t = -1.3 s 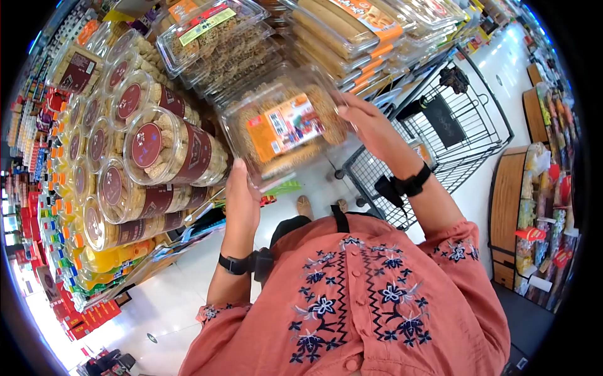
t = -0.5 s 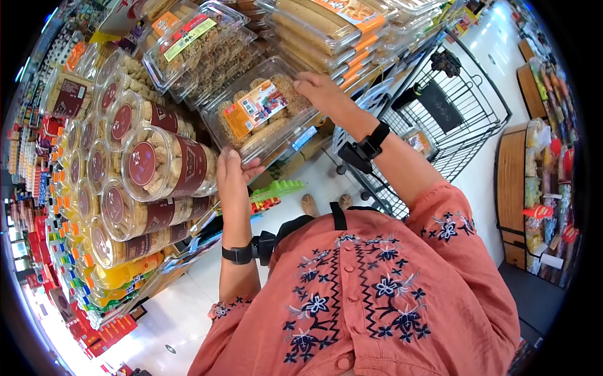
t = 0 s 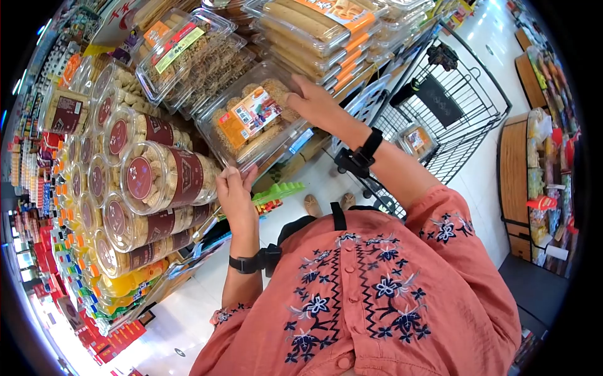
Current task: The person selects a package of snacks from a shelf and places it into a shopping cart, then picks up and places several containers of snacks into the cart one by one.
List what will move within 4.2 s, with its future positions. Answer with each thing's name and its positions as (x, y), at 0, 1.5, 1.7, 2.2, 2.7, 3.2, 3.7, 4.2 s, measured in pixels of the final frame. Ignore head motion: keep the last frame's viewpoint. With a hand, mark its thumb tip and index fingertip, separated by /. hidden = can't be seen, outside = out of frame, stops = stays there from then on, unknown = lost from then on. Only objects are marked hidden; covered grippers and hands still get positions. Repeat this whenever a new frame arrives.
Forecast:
clear box of sesame pastries with orange label: (416, 141) (416, 141) (416, 141) (416, 141) (415, 138) (423, 137) (439, 112) (425, 132)
left hand: (231, 168)/(235, 166) (301, 163)/(304, 171) (329, 143)/(330, 152) (367, 140)/(364, 150) (376, 143)/(374, 153) (385, 139)/(382, 150) (386, 118)/(383, 127) (384, 92)/(382, 101)
right hand: (288, 95)/(295, 78) (348, 123)/(343, 128) (387, 128)/(379, 132) (413, 157)/(408, 161) (412, 156)/(405, 156) (421, 153)/(418, 153) (450, 142)/(444, 137) (459, 150)/(453, 149)

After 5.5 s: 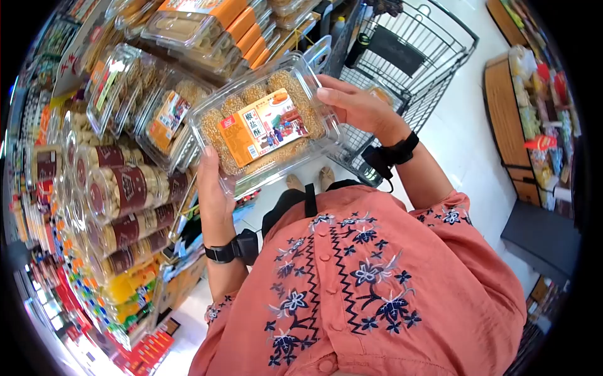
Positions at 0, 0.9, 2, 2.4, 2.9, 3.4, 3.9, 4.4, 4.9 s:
clear box of sesame pastries with orange label: (265, 123) (243, 150) (225, 135) (210, 137) (200, 130) (183, 140) (189, 146) (186, 150) (191, 153)
left hand: (207, 149)/(226, 135) (204, 191)/(206, 169) (185, 176)/(191, 159) (171, 174)/(186, 155) (156, 179)/(167, 161) (148, 195)/(150, 175) (155, 206)/(157, 185) (143, 212)/(162, 189) (159, 215)/(169, 191)
right hand: (322, 90)/(302, 84) (293, 103)/(269, 90) (273, 89)/(250, 77) (255, 103)/(230, 82) (242, 80)/(223, 68) (214, 89)/(200, 87) (218, 92)/(207, 91) (204, 90)/(202, 109) (216, 108)/(213, 113)

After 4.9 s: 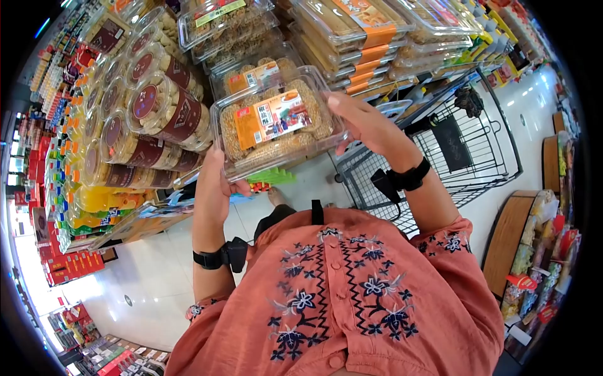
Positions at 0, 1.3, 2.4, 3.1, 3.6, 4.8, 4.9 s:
clear box of sesame pastries with orange label: (276, 119) (256, 75) stops
left hand: (215, 150)/(233, 138) (217, 121)/(223, 116) (252, 143)/(249, 135) (257, 143)/(252, 135) (263, 161)/(263, 158) (357, 169)/(349, 174) (357, 169)/(348, 175)
right hand: (335, 100)/(318, 102) (310, 81)/(307, 81) (324, 104)/(320, 97) (321, 105)/(320, 94) (347, 124)/(340, 119) (404, 187)/(399, 190) (402, 187)/(397, 190)

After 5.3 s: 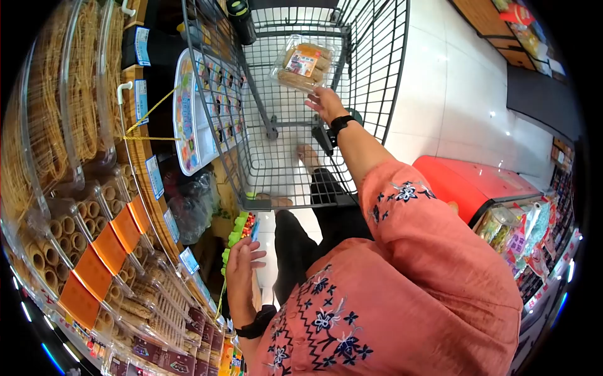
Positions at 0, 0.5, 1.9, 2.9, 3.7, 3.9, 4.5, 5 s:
clear box of sesame pastries with orange label: (303, 64) (303, 69) (230, 372) outside outside outside outside outside
left hand: (244, 246)/(250, 239) (231, 257)/(238, 246) (202, 366)/(189, 340) outside/(193, 361) (206, 373)/(196, 358) (207, 375)/(195, 358) outside/(217, 358) outside/(219, 358)
right hand: (314, 87)/(313, 87) (322, 94)/(315, 90) (229, 356)/(236, 339) outside/(192, 351) outside/(187, 355) outside/(185, 345) (232, 366)/(217, 338) (232, 363)/(217, 335)

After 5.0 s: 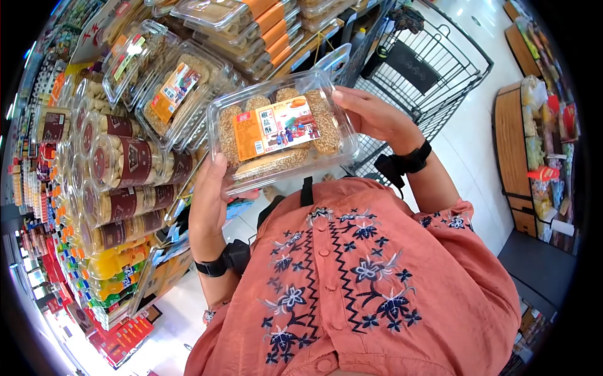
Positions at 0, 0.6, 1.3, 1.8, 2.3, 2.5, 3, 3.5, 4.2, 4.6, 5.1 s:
clear box of sesame pastries with orange label: (280, 130) (274, 128) (254, 129) (170, 96) (160, 88) (161, 85) stops
left hand: (218, 154)/(237, 146) (215, 154)/(227, 139) (193, 163)/(201, 143) (131, 154)/(144, 137) (131, 134)/(147, 135) (133, 132)/(149, 129) (142, 138)/(146, 133) (141, 143)/(151, 140) (150, 160)/(154, 157) (156, 157)/(158, 148) (159, 143)/(171, 139)
right hand: (336, 91)/(314, 96) (331, 92)/(310, 91) (313, 87)/(295, 81) (212, 76)/(203, 55) (198, 68)/(206, 56) (199, 64)/(207, 53) (203, 64)/(211, 48) (207, 58)/(213, 50) (231, 55)/(228, 54) (233, 66)/(232, 62) (239, 67)/(240, 69)

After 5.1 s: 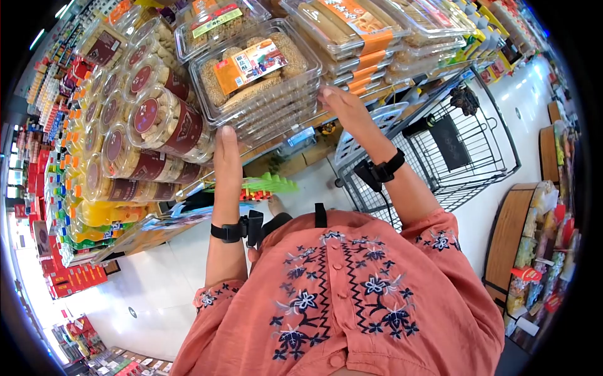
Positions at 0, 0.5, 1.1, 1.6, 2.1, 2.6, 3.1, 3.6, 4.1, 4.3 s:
left hand: (225, 127)/(228, 125) (219, 142)/(231, 138) (219, 171)/(225, 167) (243, 189)/(250, 187) (199, 206)/(210, 202) (184, 213)/(195, 207) (184, 215)/(196, 210) (182, 215)/(192, 210) (179, 214)/(190, 207) (172, 216)/(181, 206)
right hand: (327, 92)/(321, 92) (328, 100)/(322, 92) (327, 120)/(321, 116) (348, 163)/(348, 161) (348, 204)/(357, 202) (354, 202)/(356, 202) (341, 214)/(343, 214) (324, 219)/(330, 218) (310, 228)/(315, 227) (316, 212)/(323, 207)

